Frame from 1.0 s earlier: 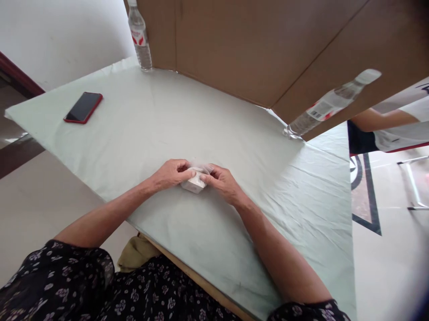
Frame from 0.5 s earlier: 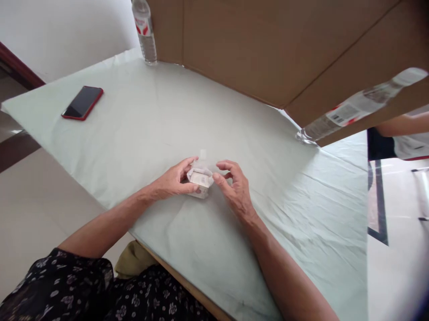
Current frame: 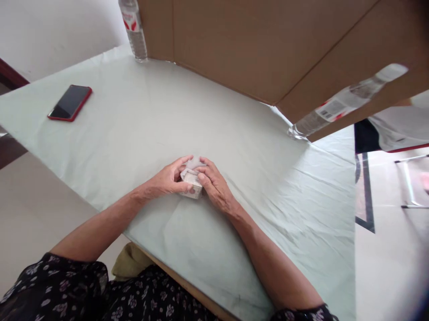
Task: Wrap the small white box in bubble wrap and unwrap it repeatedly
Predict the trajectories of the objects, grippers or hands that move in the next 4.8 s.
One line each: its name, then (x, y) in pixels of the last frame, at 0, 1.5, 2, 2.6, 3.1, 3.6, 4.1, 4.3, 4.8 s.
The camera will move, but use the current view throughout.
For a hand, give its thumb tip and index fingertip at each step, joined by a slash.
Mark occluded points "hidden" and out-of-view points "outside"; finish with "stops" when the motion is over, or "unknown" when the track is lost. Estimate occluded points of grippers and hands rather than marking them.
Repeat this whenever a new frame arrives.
small white box with red print: (192, 185) (192, 182) (192, 181) (199, 177) (200, 175) (200, 176) (201, 176) (200, 174) (198, 175)
bubble wrap sheet: (192, 181) (193, 181) (192, 179) (199, 177) (200, 175) (200, 175) (201, 175) (200, 174) (197, 174)
left hand: (197, 188)/(195, 157) (195, 177)/(195, 171) (191, 172)/(194, 171) (193, 179)/(196, 162) (194, 182)/(199, 158) (193, 184)/(199, 157) stops
right hand: (200, 174)/(192, 171) (198, 171)/(195, 173) (195, 191)/(191, 182) (197, 185)/(202, 160) (199, 183)/(203, 162) (200, 187)/(205, 162) (198, 184)/(206, 157) (197, 185)/(203, 160) (206, 176)/(204, 170)

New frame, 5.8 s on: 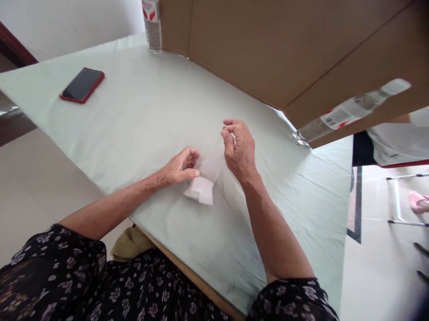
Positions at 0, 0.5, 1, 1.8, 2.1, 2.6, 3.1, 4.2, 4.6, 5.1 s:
small white box with red print: (200, 190) (200, 184) (200, 181) (206, 175) (206, 175) (206, 175) (255, 178) (256, 179) (254, 179) (199, 170)
bubble wrap sheet: (205, 176) (205, 171) (211, 167) (209, 162) (208, 162) (198, 169) stops
left hand: (202, 173)/(202, 158) (197, 169)/(205, 158) (195, 157)/(193, 155) (176, 148)/(178, 146) (195, 165)/(198, 145) (186, 188)/(190, 174) (195, 192)/(195, 161) (186, 193)/(190, 153) (186, 184)/(189, 152) (184, 187)/(190, 153)
right hand: (224, 130)/(220, 136) (228, 139)/(228, 147) (228, 161)/(227, 166) (243, 157)/(247, 154) (219, 171)/(222, 159) (216, 195)/(214, 184) (253, 182)/(260, 167) (205, 198)/(210, 162) (248, 180)/(256, 167) (197, 178)/(193, 161)

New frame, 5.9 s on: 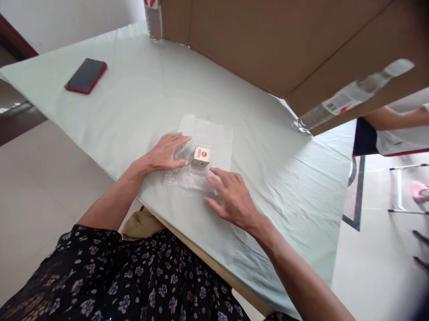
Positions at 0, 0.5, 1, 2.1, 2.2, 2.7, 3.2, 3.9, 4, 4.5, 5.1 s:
bubble wrap sheet: (200, 155) (205, 150) (206, 145) (202, 148) (204, 148) (204, 149) (201, 148) (201, 149) (201, 149) (205, 147) (213, 149)
left hand: (188, 163)/(192, 140) (192, 171)/(194, 160) (201, 151)/(195, 154) (200, 152)/(196, 157) (200, 152)/(197, 157) (201, 153)/(197, 157) (181, 153)/(180, 143) (188, 159)/(182, 159) (191, 159)/(185, 159) (193, 157)/(190, 155) (194, 161)/(205, 160)
right hand: (208, 192)/(206, 176) (216, 166)/(212, 168) (212, 154)/(214, 157) (212, 155)/(213, 158) (211, 155)/(213, 158) (216, 156)/(212, 155) (205, 164)/(198, 161) (203, 163)/(195, 159) (203, 163)/(195, 160) (204, 163)/(195, 160) (208, 166)/(202, 167)

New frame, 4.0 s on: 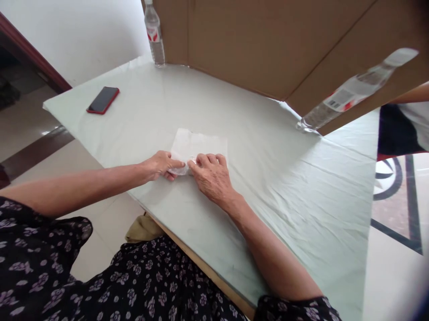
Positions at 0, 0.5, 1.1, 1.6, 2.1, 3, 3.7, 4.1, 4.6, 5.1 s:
small white box with red print: (192, 166) (192, 165) (199, 167) (205, 169) (205, 169) (206, 170) (203, 169) (197, 167) stops
bubble wrap sheet: (197, 154) (200, 153) (207, 153) (210, 158) (210, 158) (209, 160) (205, 154) (200, 152) stops
left hand: (186, 164)/(181, 164) (188, 161)/(185, 160) (187, 165)/(198, 164) (195, 166)/(200, 165) (195, 167)/(203, 162) (194, 167)/(203, 163) (196, 167)/(202, 165) (196, 167)/(202, 150) (191, 165)/(199, 154) (195, 164)/(199, 156)
right hand: (198, 168)/(191, 164) (199, 167)/(191, 165) (202, 170)/(197, 171) (223, 172)/(235, 162) (218, 171)/(232, 165) (216, 166)/(218, 168) (206, 159)/(212, 148) (201, 169)/(203, 144) (199, 181)/(194, 155) (202, 170)/(197, 151)

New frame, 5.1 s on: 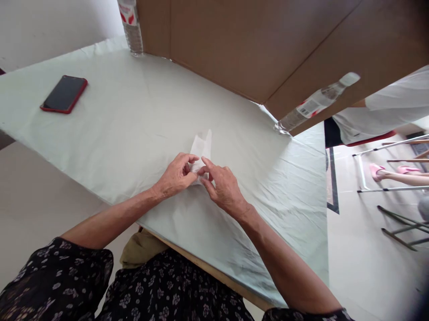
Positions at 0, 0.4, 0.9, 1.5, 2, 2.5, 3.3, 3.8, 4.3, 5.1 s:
bubble wrap sheet: (200, 159) (201, 161) (201, 161) (200, 159) (203, 159) (198, 179) (200, 176) (198, 170) (198, 174) (195, 174)
left hand: (197, 173)/(199, 163) (199, 174)/(201, 161) (197, 173)/(205, 170) (198, 173)/(206, 170) (196, 172)/(197, 163) (195, 177)/(195, 170) (196, 167)/(189, 173) (198, 175)/(193, 152) (200, 177)/(201, 159) (198, 168)/(198, 167)
right hand: (204, 178)/(198, 159) (217, 166)/(212, 150) (216, 156)/(213, 149) (200, 145)/(205, 148) (203, 145)/(206, 149) (205, 183)/(196, 179) (194, 181)/(201, 155) (201, 174)/(204, 152) (201, 161)/(200, 150) (201, 171)/(197, 171)

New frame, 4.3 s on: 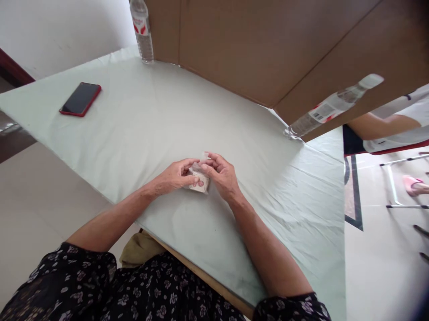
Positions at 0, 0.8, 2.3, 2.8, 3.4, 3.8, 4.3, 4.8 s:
small white box with red print: (199, 181) (196, 178) (205, 176) (210, 178) (221, 171) (201, 168) (200, 169) (197, 168)
bubble wrap sheet: (199, 177) (196, 177) (205, 176) (210, 178) (219, 171) (199, 168) stops
left hand: (200, 180)/(204, 162) (199, 172)/(200, 171) (196, 183)/(203, 156) (202, 188)/(206, 156) (172, 167)/(169, 153) (157, 174)/(150, 150) (194, 177)/(199, 146) (192, 176)/(201, 146)
right hand: (202, 165)/(203, 154) (203, 175)/(198, 175) (203, 183)/(207, 160) (208, 188)/(214, 164) (221, 178)/(230, 157) (203, 177)/(207, 154) (206, 171)/(203, 165) (204, 164)/(202, 171)

